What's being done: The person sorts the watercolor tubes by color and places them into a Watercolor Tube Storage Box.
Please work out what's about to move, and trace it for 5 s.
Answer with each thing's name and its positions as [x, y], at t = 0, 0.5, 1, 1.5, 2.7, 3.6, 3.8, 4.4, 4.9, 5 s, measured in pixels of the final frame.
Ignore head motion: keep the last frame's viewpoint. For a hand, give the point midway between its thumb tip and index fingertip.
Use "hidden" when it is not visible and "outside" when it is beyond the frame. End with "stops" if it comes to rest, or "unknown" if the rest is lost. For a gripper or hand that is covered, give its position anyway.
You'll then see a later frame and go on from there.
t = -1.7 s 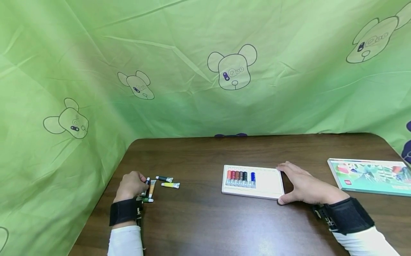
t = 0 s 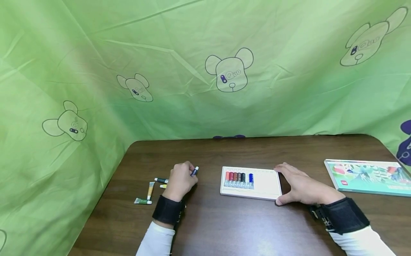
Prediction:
dark blue paint tube: [194, 172] [221, 174] [244, 176] hidden [256, 180] stops
left hand: [197, 175] [225, 175] [248, 179] [260, 179] [263, 182] [264, 183] [263, 183] [262, 181] [261, 177] [261, 177]

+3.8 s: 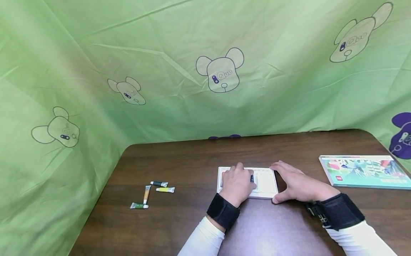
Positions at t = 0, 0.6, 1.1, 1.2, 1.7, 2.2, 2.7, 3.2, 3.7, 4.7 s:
left hand: [259, 182] [258, 180] [257, 177] [256, 176] [235, 170] [211, 170] [174, 173] [163, 182] [164, 181] [161, 178]

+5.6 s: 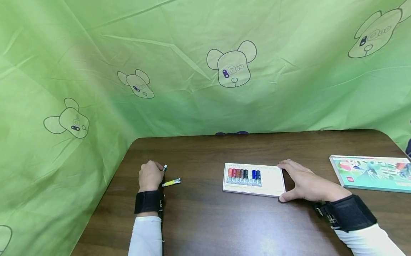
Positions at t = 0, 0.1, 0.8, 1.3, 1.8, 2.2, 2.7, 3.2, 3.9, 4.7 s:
dark green paint tube: [164, 171] [164, 170] [167, 166] [201, 162] [240, 166] [260, 172] hidden hidden hidden hidden
left hand: [166, 172] [166, 172] [169, 170] [204, 165] [244, 169] [265, 174] [269, 178] stops

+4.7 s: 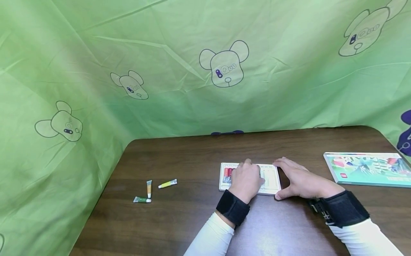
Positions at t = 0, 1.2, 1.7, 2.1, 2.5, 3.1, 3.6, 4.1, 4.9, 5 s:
left hand: [266, 179] [251, 161] [222, 146] [201, 146] [170, 168] [142, 204] [143, 207] [142, 205] stops

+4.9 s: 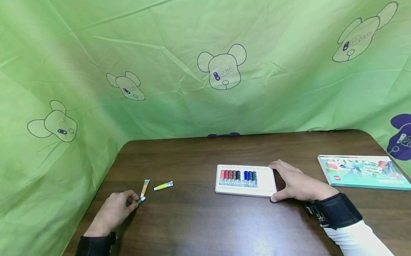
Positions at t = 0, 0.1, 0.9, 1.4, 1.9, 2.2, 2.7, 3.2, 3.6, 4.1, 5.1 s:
green paint tube: [139, 202] [138, 201] [136, 199] [135, 200] [145, 197] [169, 189] [208, 179] [230, 177] [248, 177] hidden hidden
left hand: [139, 207] [139, 206] [138, 204] [137, 204] [146, 201] [171, 193] [212, 181] [236, 178] [253, 179] [265, 178] [266, 182]

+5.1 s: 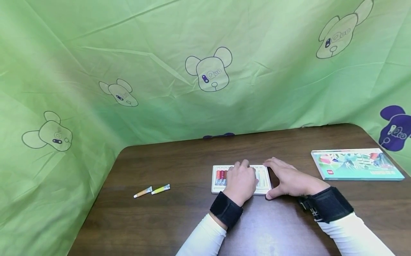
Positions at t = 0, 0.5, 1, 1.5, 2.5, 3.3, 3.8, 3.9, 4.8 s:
ochre paint tube: [143, 192] [143, 192] [143, 192] [143, 192] hidden [144, 190] [143, 192] [143, 192] [130, 198]
left hand: [260, 180] [260, 180] [260, 179] [250, 173] [165, 189] [150, 188] [143, 194] [143, 194] [134, 199]

